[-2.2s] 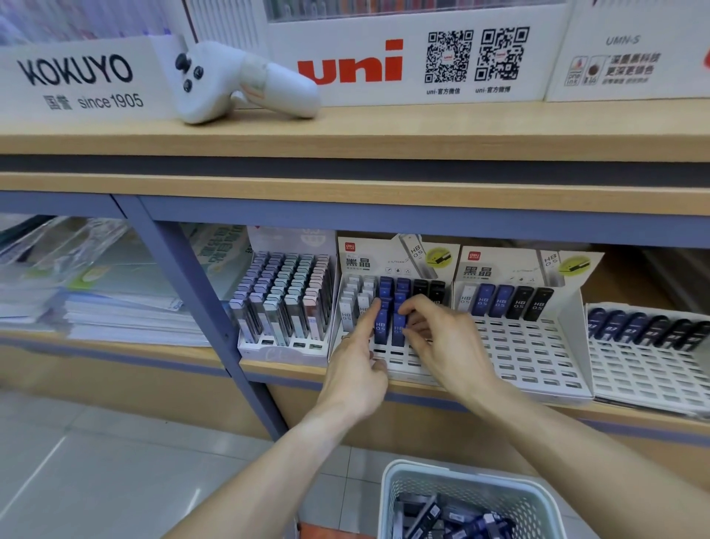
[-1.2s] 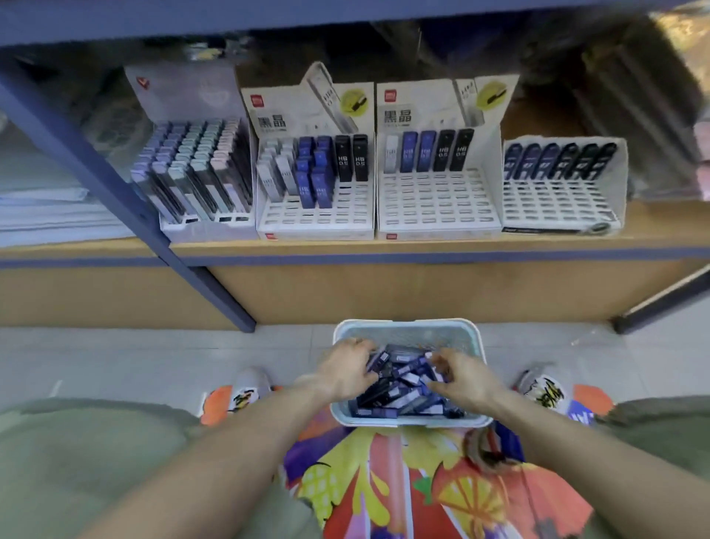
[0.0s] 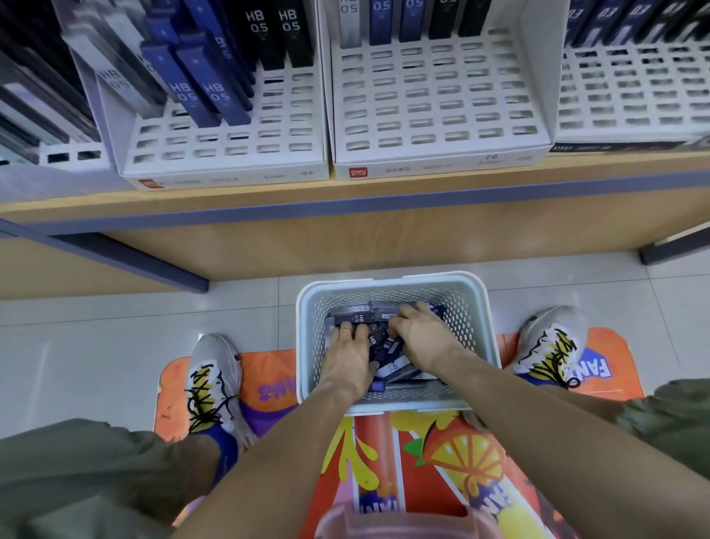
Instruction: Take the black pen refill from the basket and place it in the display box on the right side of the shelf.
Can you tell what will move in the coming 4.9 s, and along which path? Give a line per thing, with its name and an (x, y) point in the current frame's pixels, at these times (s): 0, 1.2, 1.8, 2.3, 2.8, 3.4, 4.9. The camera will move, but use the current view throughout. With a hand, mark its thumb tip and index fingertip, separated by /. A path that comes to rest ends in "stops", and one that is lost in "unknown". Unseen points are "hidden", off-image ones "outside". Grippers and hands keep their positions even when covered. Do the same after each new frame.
blue refill case: hidden (418, 318) (319, 67) (217, 60) (189, 64) (106, 57) (138, 83)
blue refill case: hidden (377, 305) (210, 189) (182, 182) (175, 186) (131, 188) (186, 44)
black refill case: hidden (362, 378) (159, 359) (162, 309) (166, 303) (136, 312) (150, 304)
white refill case: hidden hidden (161, 106) (140, 113) (123, 120) (67, 149) hidden
black refill case: hidden hidden hidden (114, 125) (101, 132) (49, 163) (84, 160)
left hand: (374, 357)/(363, 329) (383, 298)/(384, 316) (223, 120)/(284, 170) (194, 129)/(240, 167) (171, 125)/(223, 158) (111, 137)/(166, 175) (116, 122)/(162, 156)
right hand: (416, 341)/(395, 332) (430, 320)/(420, 312) (332, 81)/outside outside outside (129, 46)/outside (203, 15)/outside

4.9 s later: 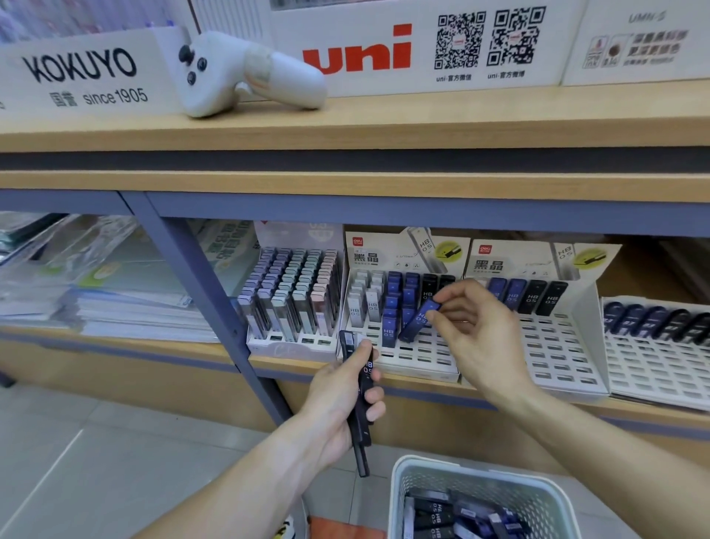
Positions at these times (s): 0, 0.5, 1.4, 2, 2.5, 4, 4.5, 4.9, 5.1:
blue refill case: (419, 321) (408, 330) stops
black refill case: (358, 445) (361, 443) (376, 429) (369, 402) (418, 405) (429, 301) stops
black refill case: (365, 376) (368, 377) (370, 373) (358, 347) (349, 337) (383, 354) (404, 362) (425, 376) (434, 368)
white refill case: hidden hidden hidden hidden hidden hidden (388, 331) (411, 339) (416, 355)
black refill case: hidden hidden hidden hidden hidden (384, 388) (396, 402) (412, 417) (421, 412)
black refill case: (349, 356) (351, 353) (343, 345) (326, 323) (315, 312) (357, 327) (375, 334) (394, 340) (396, 337)
left hand: (374, 343)/(382, 359) (375, 341)/(384, 358) (368, 328)/(377, 346) (348, 304)/(364, 317) (334, 292)/(350, 300) (377, 312)/(395, 326) (404, 320)/(416, 339) (425, 328)/(431, 343) (426, 326)/(435, 342)
right hand: (431, 313)/(438, 300) (419, 330)/(408, 313) (385, 381)/(398, 379) (387, 431)/(392, 396) (433, 449)/(409, 433) (434, 296)/(431, 282) (407, 331)/(414, 321) (424, 352)/(431, 334) (431, 344)/(432, 334)

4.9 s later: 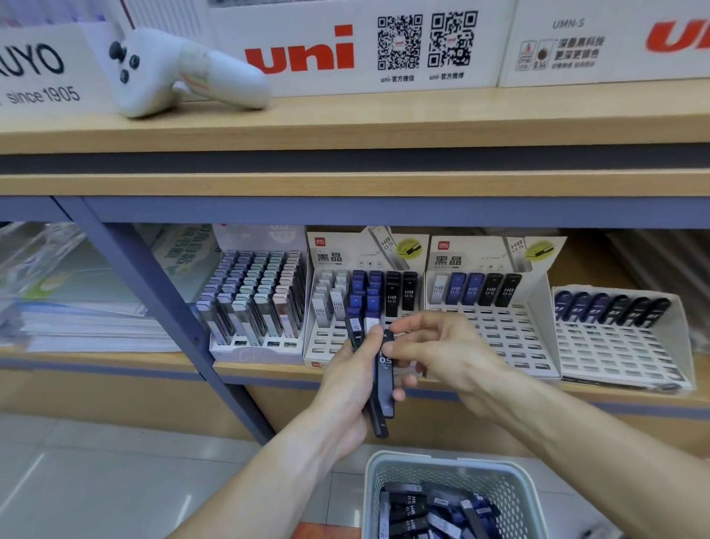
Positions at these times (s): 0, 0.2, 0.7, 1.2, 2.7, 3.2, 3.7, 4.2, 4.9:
black refill case: (386, 372) (395, 363) (418, 291) (408, 296) hidden hidden hidden (406, 293) (406, 293)
white refill case: (373, 337) (378, 352) (370, 355) (373, 356) (341, 311) stops
black refill case: (375, 413) (383, 407) (374, 411) (368, 416) (316, 417) (311, 395) (313, 383) (353, 386) (397, 298)
black refill case: (356, 338) (358, 335) (350, 339) (355, 335) (296, 355) (286, 353) (294, 344) (343, 351) (363, 368)
left hand: (385, 325)/(393, 339) (386, 323)/(396, 338) (367, 326)/(381, 346) (377, 331)/(380, 346) (310, 334)/(329, 354) (293, 358)/(310, 356) (302, 347)/(321, 342) (345, 356)/(370, 364) (373, 365)/(363, 356)
right hand: (384, 348)/(392, 331) (391, 340)/(392, 330) (427, 284)/(430, 273) (412, 297)/(409, 286) (354, 293)/(350, 276) (339, 304)/(324, 295) (332, 304)/(330, 301) (352, 360)/(358, 341) (405, 292)/(404, 284)

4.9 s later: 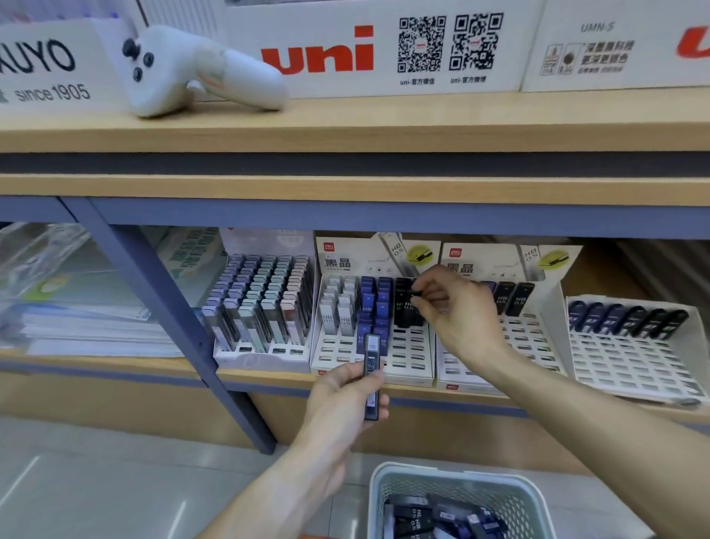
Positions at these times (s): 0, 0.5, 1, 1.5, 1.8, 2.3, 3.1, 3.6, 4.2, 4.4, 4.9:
black refill case: (372, 378) (379, 373) (381, 362) (410, 356) (430, 309) (418, 313) stops
left hand: (384, 375)/(372, 365) (390, 370)/(372, 355) (372, 362)/(388, 353) (393, 361)/(407, 354) (393, 366)/(404, 360) (389, 363)/(402, 360) (436, 468)/(433, 450) outside/(418, 515) outside outside outside/(439, 532)
right hand: (416, 300)/(415, 291) (408, 303)/(407, 294) (408, 317)/(403, 304) (420, 339)/(428, 319) (444, 303)/(447, 292) (427, 315)/(424, 304) (456, 494)/(455, 473) outside outside outside outside

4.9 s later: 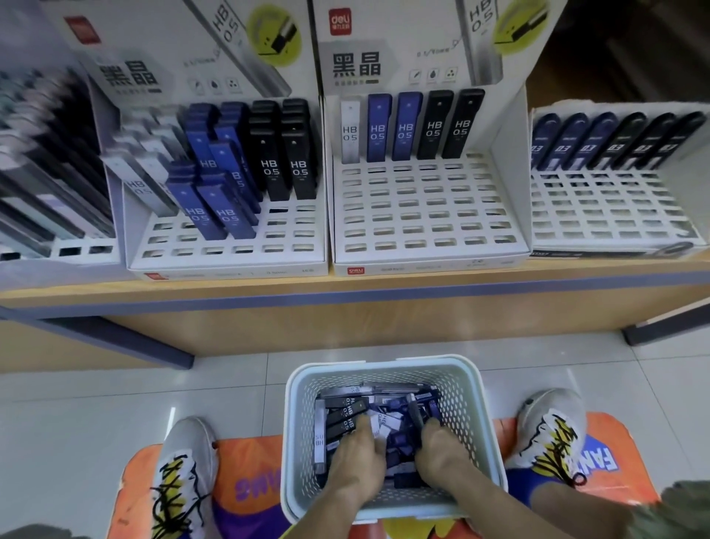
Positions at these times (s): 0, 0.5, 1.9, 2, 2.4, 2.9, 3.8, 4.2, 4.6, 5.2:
clear refill case with pink cap: (416, 416) (397, 397) (175, 177) (151, 200) (35, 200) (43, 196) (54, 211) stops
blue refill case: hidden (377, 406) (77, 188) (44, 193) outside (14, 301) (62, 265) (191, 233) (216, 190) (200, 218)
white refill case: hidden hidden hidden hidden hidden outside (32, 312) (140, 243) (171, 272) (171, 262)
left hand: (379, 435)/(372, 418) (409, 396)/(394, 415) (60, 154)/(94, 168) (27, 178)/(58, 193) outside outside outside/(34, 276) (128, 248)/(150, 235) (114, 248)/(175, 249) (115, 247)/(178, 244)
right hand: (428, 448)/(433, 427) (392, 433)/(375, 417) (49, 225)/(51, 197) (45, 161)/(77, 90) outside outside outside (135, 190)/(174, 163) (189, 151)/(179, 121) (174, 202)/(132, 174)

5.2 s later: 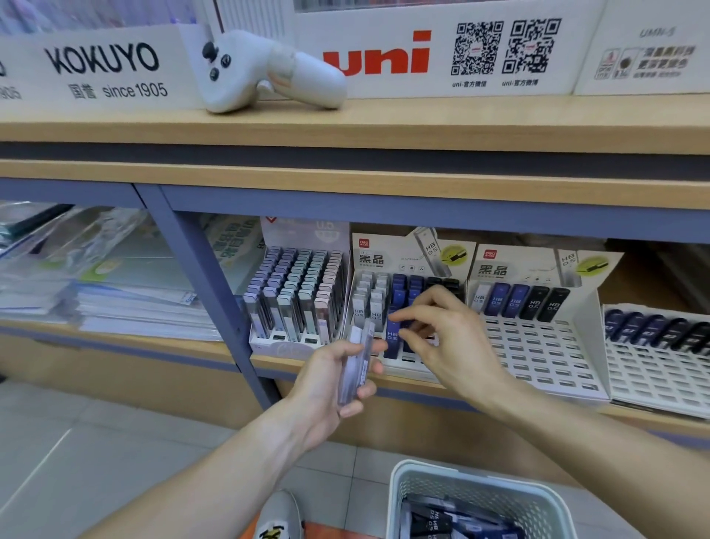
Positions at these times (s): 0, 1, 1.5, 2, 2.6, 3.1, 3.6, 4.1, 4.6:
white refill case: (361, 358) (380, 310) (359, 316) stops
white refill case: (349, 369) (340, 362) (339, 357) (349, 344) (373, 315) (375, 321) (378, 325) (378, 325) hidden
left hand: (364, 348)/(388, 351) (350, 352)/(380, 354) (346, 354)/(348, 351) (352, 360)/(348, 338) (348, 367)/(350, 345) (351, 377)/(358, 345) (436, 498)/(445, 469) outside/(427, 515) outside/(443, 520)
right hand: (402, 332)/(390, 317) (393, 293)/(397, 281) (356, 310)/(356, 303) (355, 310)/(352, 301) (376, 313)/(376, 302) (377, 315)/(379, 309) (473, 523)/(468, 508) outside/(475, 534) outside/(465, 528)

